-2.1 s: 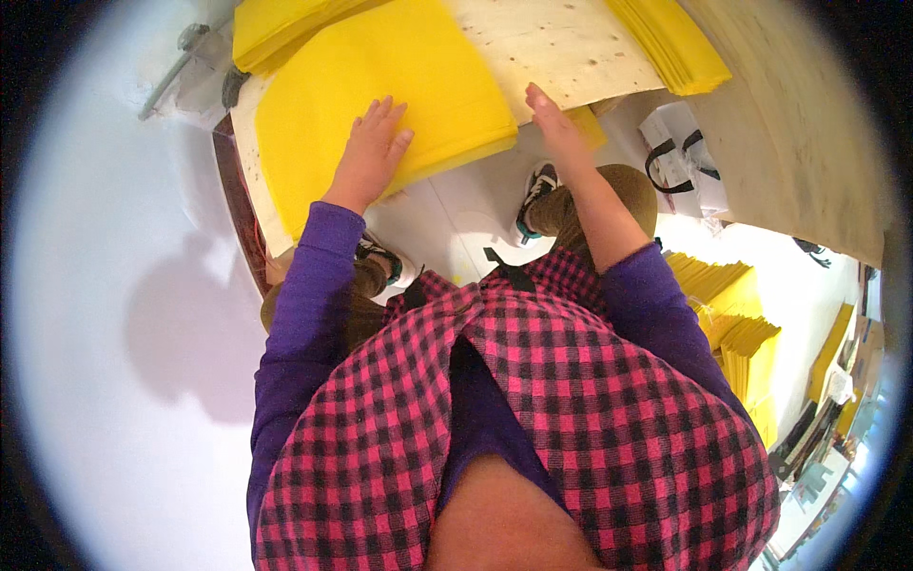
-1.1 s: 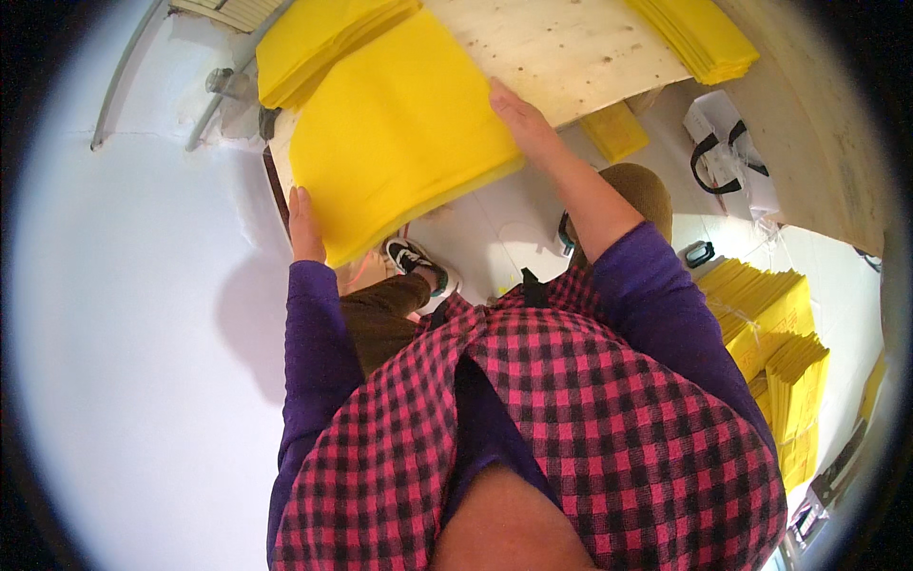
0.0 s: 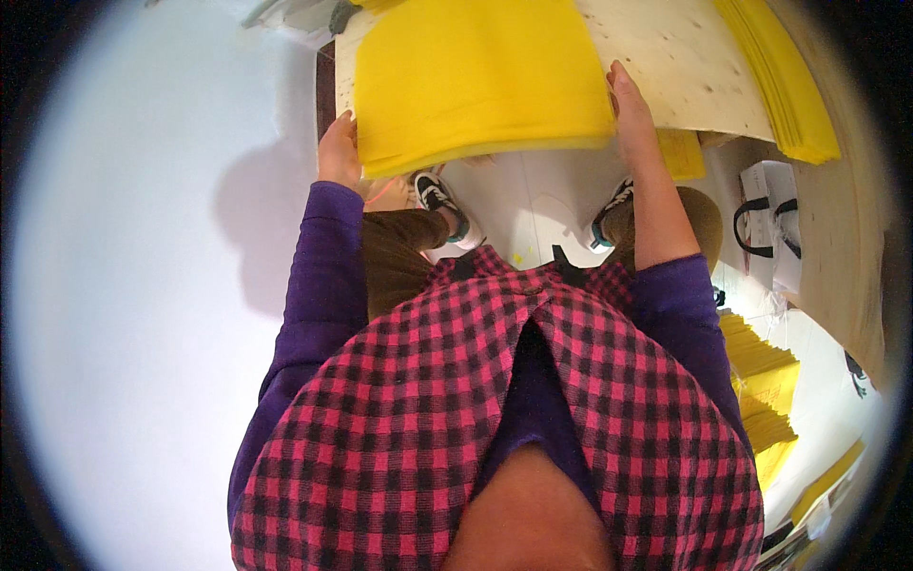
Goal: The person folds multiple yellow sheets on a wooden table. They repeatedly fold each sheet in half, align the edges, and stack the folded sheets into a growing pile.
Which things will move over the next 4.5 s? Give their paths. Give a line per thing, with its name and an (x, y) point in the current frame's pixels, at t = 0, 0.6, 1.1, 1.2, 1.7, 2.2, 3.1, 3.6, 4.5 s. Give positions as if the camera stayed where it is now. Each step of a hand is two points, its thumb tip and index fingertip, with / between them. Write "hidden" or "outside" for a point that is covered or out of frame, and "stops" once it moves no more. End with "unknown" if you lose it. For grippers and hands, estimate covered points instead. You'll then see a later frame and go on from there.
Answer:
left hand: (346, 113)/(354, 108) (369, 121)/(367, 125) (368, 121)/(366, 126) (367, 122)/(366, 127) (359, 112)/(345, 101) (521, 104)/(522, 71) (527, 123)/(523, 76) (526, 125)/(527, 80) (517, 101)/(521, 71)
right hand: (623, 74)/(614, 66) (625, 78)/(618, 69) (624, 78)/(617, 71) (622, 76)/(615, 70) (623, 80)/(615, 71) (598, 124)/(605, 92) (595, 117)/(609, 87) (580, 73)/(582, 62) (617, 116)/(623, 120)

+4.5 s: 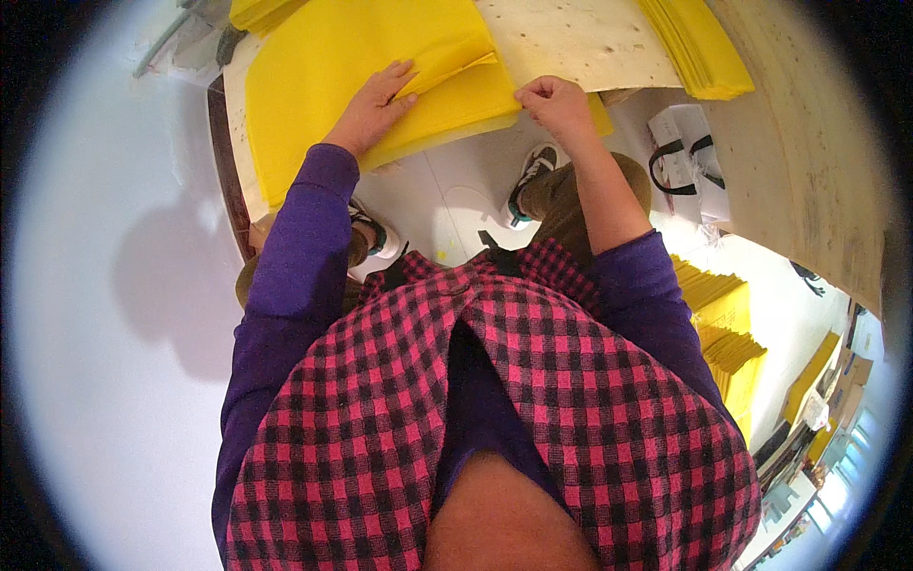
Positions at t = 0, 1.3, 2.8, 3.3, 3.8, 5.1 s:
right hand: (518, 93)/(524, 96) (521, 86)/(527, 85) (503, 53)/(507, 62) (482, 27)/(478, 34) (507, 103)/(506, 90) (494, 59)/(502, 54)

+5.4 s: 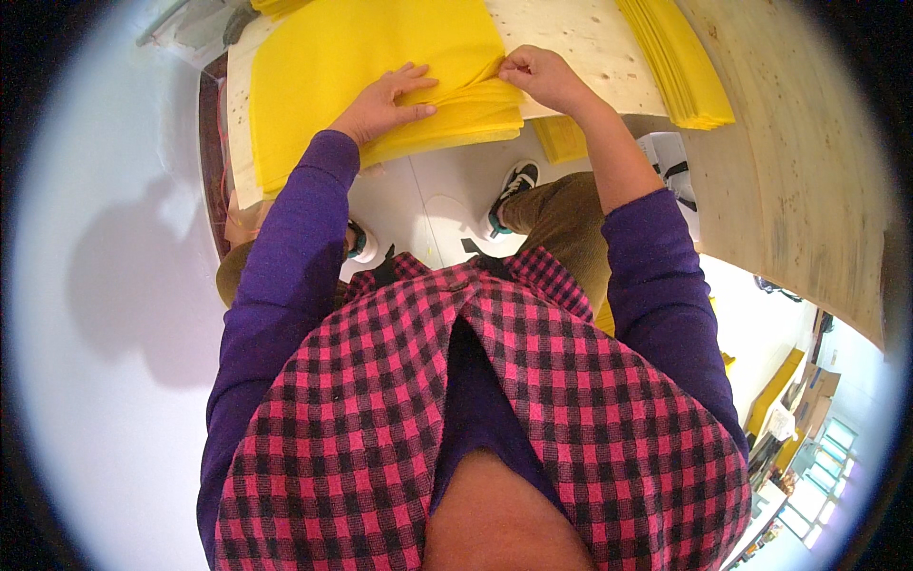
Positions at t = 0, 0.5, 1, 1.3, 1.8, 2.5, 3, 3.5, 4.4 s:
left hand: (433, 110)/(434, 81) (433, 110)/(433, 83) (423, 124)/(425, 72) (301, 171)/(291, 124) (264, 172)/(263, 134) (259, 172)/(275, 144) (254, 143)/(259, 127) (258, 137)/(265, 129) (273, 154)/(276, 142)
right hand: (502, 74)/(508, 69) (485, 94)/(486, 47) (484, 79)/(485, 71) (486, 80)/(488, 73) (500, 108)/(487, 92) (503, 102)/(494, 90) (504, 79)/(505, 73) (498, 76)/(504, 70) (516, 97)/(516, 86)

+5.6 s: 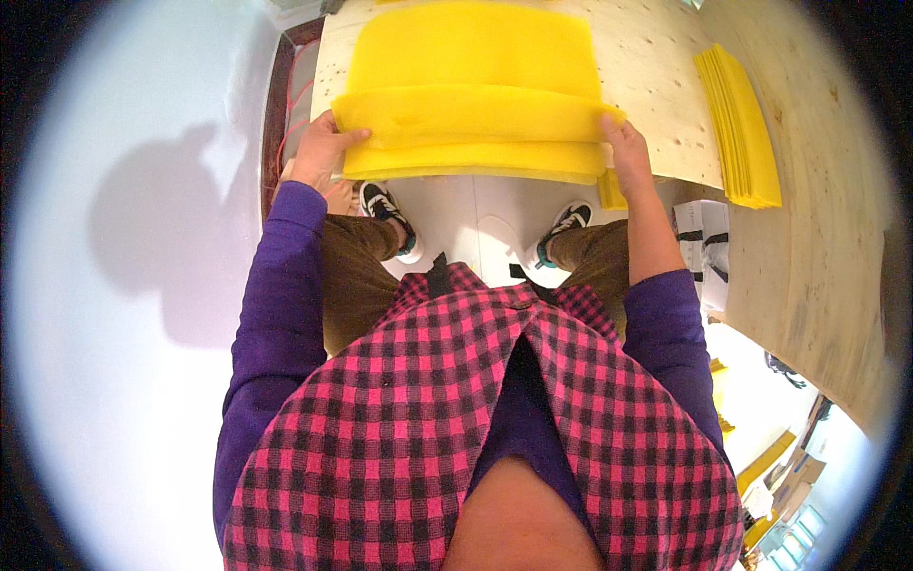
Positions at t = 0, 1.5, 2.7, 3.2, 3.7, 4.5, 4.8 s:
left hand: (365, 126)/(364, 113) (368, 130)/(364, 113) (344, 113)/(357, 107) (333, 103)/(351, 103) (341, 92)/(344, 78) (356, 128)/(339, 91) (359, 133)/(338, 91)
right hand: (604, 115)/(597, 119) (579, 109)/(597, 97) (533, 117)/(532, 106) (533, 99)/(533, 87) (533, 111)/(537, 103) stops

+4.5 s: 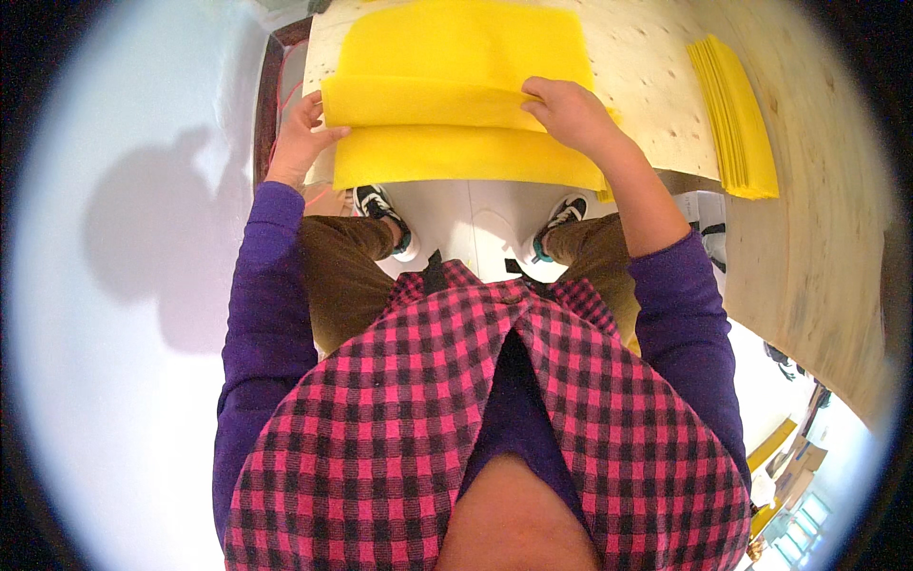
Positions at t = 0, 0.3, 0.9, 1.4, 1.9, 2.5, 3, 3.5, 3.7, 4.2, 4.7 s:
left hand: (347, 128)/(329, 92) (350, 133)/(327, 91) (271, 100)/(310, 85) (262, 106)/(307, 85) (270, 101)/(317, 79) (347, 124)/(323, 89) (348, 125)/(345, 111) (344, 128)/(343, 109) (341, 120)/(339, 100) (339, 102)/(341, 89) (339, 98)/(342, 95)
right hand: (528, 103)/(529, 91) (526, 104)/(528, 93) (525, 118)/(527, 107) (524, 124)/(526, 112) (522, 121)/(524, 110) (525, 103)/(527, 92) (553, 126)/(548, 103) (583, 141)/(589, 119) (581, 123)/(582, 118) (575, 106)/(580, 114) (577, 104)/(589, 123)

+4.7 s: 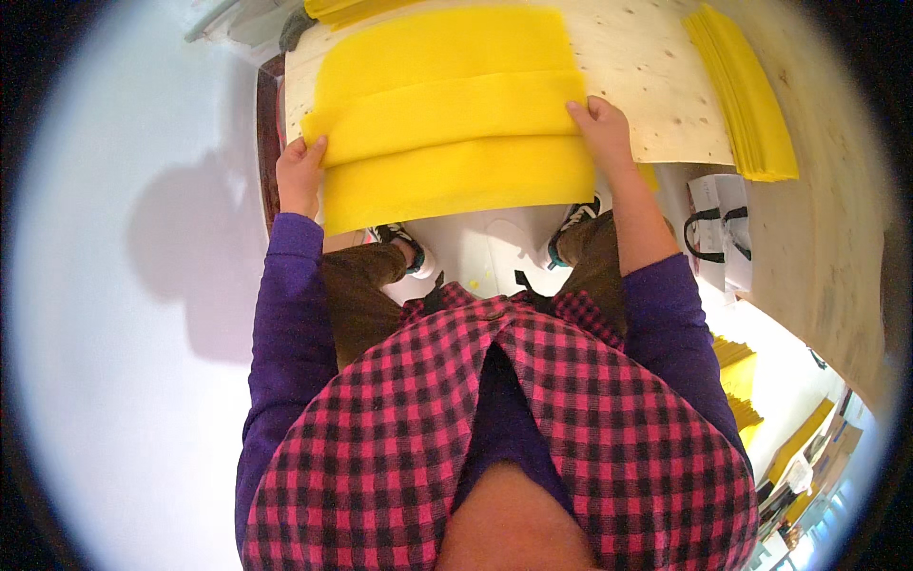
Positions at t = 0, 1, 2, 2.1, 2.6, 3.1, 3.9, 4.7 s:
stack of yellow sheets: (448, 83) (446, 84) (442, 85) (442, 85) (442, 85) (442, 85) (451, 105) (455, 101)
left hand: (322, 138)/(326, 134) (381, 130)/(371, 98) (462, 144)/(457, 104) (456, 140)/(445, 101) (370, 140)/(343, 114) (347, 160)/(350, 153) (334, 173)/(336, 165) (333, 92)/(338, 89)
right hand: (568, 104)/(584, 122) (568, 112)/(582, 124) (442, 138)/(458, 88) (465, 135)/(485, 87) (540, 123)/(572, 86) (588, 135)/(576, 137) (592, 147)/(589, 145) (564, 69)/(563, 74)

